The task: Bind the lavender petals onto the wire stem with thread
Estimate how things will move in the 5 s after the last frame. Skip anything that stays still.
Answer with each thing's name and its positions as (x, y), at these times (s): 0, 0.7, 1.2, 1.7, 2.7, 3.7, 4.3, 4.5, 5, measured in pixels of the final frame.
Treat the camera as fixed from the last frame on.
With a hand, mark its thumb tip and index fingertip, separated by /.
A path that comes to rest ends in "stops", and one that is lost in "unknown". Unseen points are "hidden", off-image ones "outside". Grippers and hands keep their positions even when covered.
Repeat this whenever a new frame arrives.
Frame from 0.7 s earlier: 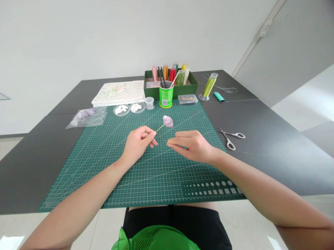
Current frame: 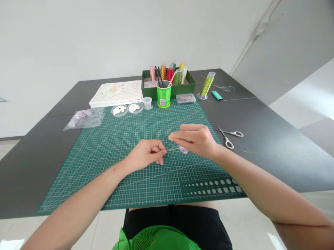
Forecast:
lavender flower on wire stem: (183, 149) (192, 161) (181, 130) (164, 114) hidden (174, 123) (165, 116) (166, 119) (176, 134)
thin green thread: (168, 145) (169, 151) (165, 141) (159, 136) hidden (162, 139) (159, 138) (159, 138) (165, 143)
left hand: (168, 153)/(165, 157) (172, 164)/(168, 166) (164, 143)/(161, 146) (153, 129)/(152, 133) (162, 145)/(162, 148) (156, 138)/(155, 142) (152, 130)/(151, 135) (154, 132)/(153, 137) (162, 145)/(160, 148)
right hand: (172, 138)/(169, 141) (166, 138)/(166, 141) (165, 140)/(165, 144) (165, 142)/(166, 148) (171, 139)/(170, 140) (167, 140)/(168, 145) (167, 144)/(167, 148) (168, 146)/(168, 149) (171, 143)/(173, 147)

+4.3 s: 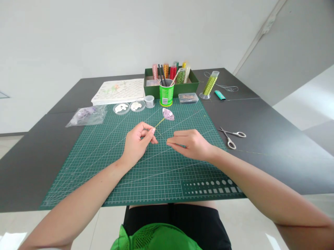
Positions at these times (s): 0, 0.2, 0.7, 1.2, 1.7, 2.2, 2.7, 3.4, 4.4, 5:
lavender flower on wire stem: (168, 115) (169, 118) (178, 133) (192, 155) (192, 138) (166, 111) (167, 115) (187, 148) (172, 118) (166, 118)
thin green thread: (161, 136) (162, 137) (167, 142) (173, 147) (170, 142) (161, 133) (161, 136) (172, 140) (163, 137) (160, 139)
left hand: (155, 129)/(154, 134) (157, 131)/(155, 135) (164, 143)/(162, 147) (170, 157)/(169, 161) (168, 149)/(166, 152) (154, 128)/(154, 133) (155, 128)/(154, 133) (170, 150)/(167, 155) (158, 133)/(157, 136) (157, 131)/(157, 132)
right hand: (170, 143)/(169, 147) (170, 145)/(170, 148) (174, 142)/(175, 146) (172, 136)/(173, 139) (169, 137)/(170, 140) (168, 139)/(170, 146) (169, 142)/(165, 145) (176, 133)/(173, 136) (169, 142)/(168, 148) (168, 145)/(162, 150)

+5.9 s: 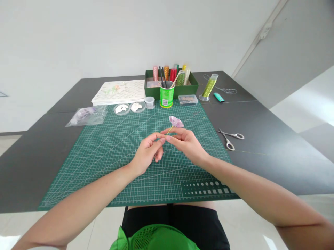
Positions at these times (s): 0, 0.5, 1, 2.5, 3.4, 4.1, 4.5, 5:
lavender flower on wire stem: (175, 122) (180, 124) (179, 124) (193, 156) (179, 126) (177, 133) (188, 152) (196, 158)
thin green thread: hidden hidden hidden (172, 147) (163, 141) (165, 143) (171, 145) (172, 148)
left hand: (166, 137)/(167, 141) (170, 144)/(170, 143) (169, 142)/(167, 144) (170, 158)/(169, 163) (159, 138)/(158, 142) (159, 139)/(158, 143) (167, 150)/(165, 153) (171, 157)/(169, 161)
right hand: (164, 136)/(160, 136) (167, 135)/(170, 140) (167, 136)/(168, 140) (171, 137)/(171, 139) (164, 146)/(166, 148) (172, 147)/(169, 149) (175, 139)/(173, 141) (171, 137)/(170, 138)

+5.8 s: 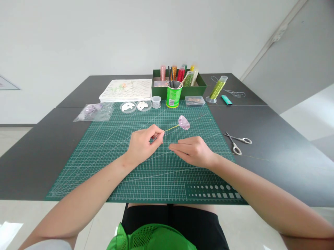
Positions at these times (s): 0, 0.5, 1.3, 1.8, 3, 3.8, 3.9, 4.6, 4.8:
lavender flower on wire stem: (183, 123) (181, 125) (198, 155) (205, 154) (184, 134) (202, 158) (202, 158) (194, 131) (185, 123)
thin green thread: (167, 140) (169, 139) (180, 143) (179, 144) (170, 143) (180, 146) (180, 145) (171, 140) (169, 138)
left hand: (161, 133)/(162, 137) (159, 133)/(160, 136) (176, 152)/(172, 155) (178, 154)/(174, 159) (165, 138)/(163, 142) (179, 155)/(176, 159) (180, 155)/(178, 159) (169, 137)/(168, 143) (163, 131)/(163, 136)
right hand: (174, 148)/(171, 151) (178, 147)/(177, 151) (183, 134)/(181, 136) (178, 135)/(178, 137) (177, 150)/(173, 151) (180, 136)/(179, 138) (179, 135)/(179, 137) (173, 143)/(172, 145) (174, 146)/(171, 150)

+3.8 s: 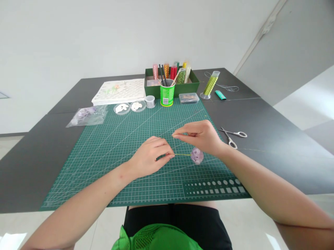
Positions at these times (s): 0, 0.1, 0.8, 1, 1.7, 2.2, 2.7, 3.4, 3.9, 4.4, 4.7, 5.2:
lavender flower on wire stem: (196, 156) (197, 156) (186, 129) (177, 121) (179, 129) (189, 149) (197, 156) (171, 118) (161, 112) (181, 128) (164, 112) (141, 98)
thin green thread: (174, 145) (174, 145) (166, 140) (162, 138) (166, 139) (173, 141) (172, 145) (161, 136) (157, 132) (159, 131) (161, 131) (196, 111)
left hand: (174, 154)/(171, 158) (174, 155)/(172, 159) (162, 137)/(161, 143) (156, 132)/(156, 137) (160, 135)/(161, 137) (169, 150)/(169, 152) (171, 154)/(172, 155) (152, 129)/(155, 125) (149, 122)/(150, 123) (167, 135)/(168, 137) (155, 126)/(155, 125) (141, 115)/(139, 114)
right hand: (173, 135)/(172, 137) (173, 134)/(173, 136) (168, 142)/(167, 145) (168, 146)/(165, 149) (174, 145)/(170, 147) (175, 133)/(173, 135) (169, 137)/(170, 139) (166, 148)/(165, 152) (170, 137)/(167, 134) (162, 138)/(158, 125) (170, 126)/(169, 136) unknown

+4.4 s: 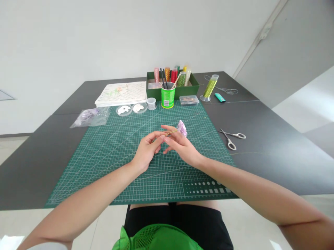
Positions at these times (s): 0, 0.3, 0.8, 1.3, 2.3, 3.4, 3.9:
lavender flower on wire stem: (181, 129) (165, 114) (143, 100) (147, 102) (157, 108) (172, 121) (172, 115)
thin green thread: (160, 132) (162, 131) (196, 113) (221, 100) hidden hidden hidden
left hand: (167, 136)/(168, 137) (157, 127)/(156, 126) (143, 117)/(141, 116) (145, 119)/(144, 117) (152, 124)/(151, 122) (157, 131)/(159, 132) (162, 133)/(163, 135)
right hand: (163, 138)/(159, 126) (170, 127)/(169, 136) unknown

